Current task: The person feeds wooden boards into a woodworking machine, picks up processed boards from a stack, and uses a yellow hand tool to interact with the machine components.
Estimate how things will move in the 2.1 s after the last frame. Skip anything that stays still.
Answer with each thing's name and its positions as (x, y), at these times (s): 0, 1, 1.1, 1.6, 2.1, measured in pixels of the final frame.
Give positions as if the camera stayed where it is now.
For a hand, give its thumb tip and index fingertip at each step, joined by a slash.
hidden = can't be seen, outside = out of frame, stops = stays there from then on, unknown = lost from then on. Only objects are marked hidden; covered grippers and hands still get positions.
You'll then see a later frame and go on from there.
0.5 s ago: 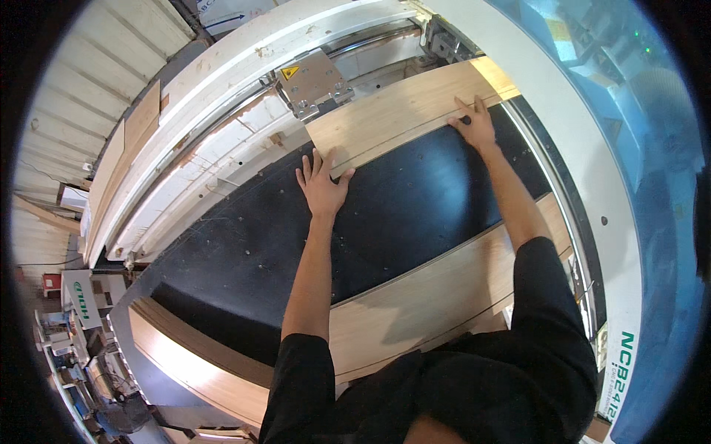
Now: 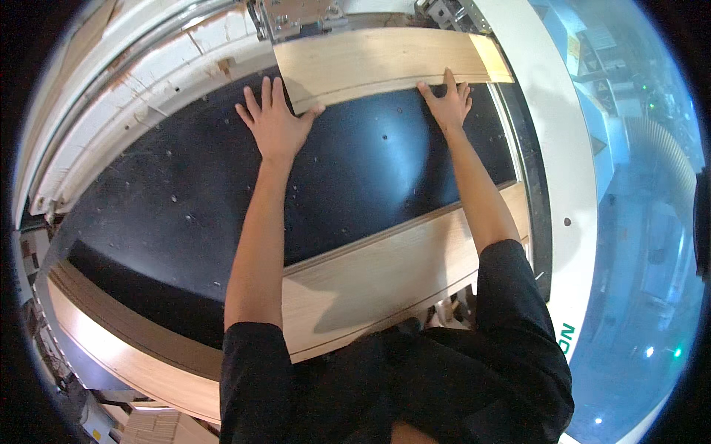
light wooden board with a groove: (394, 61) (392, 59) (392, 58) (401, 59) (437, 55)
right hand: (415, 86)/(449, 70) (418, 86)/(451, 72) (417, 85)/(450, 70) (415, 85)/(446, 71) (430, 77)/(456, 71)

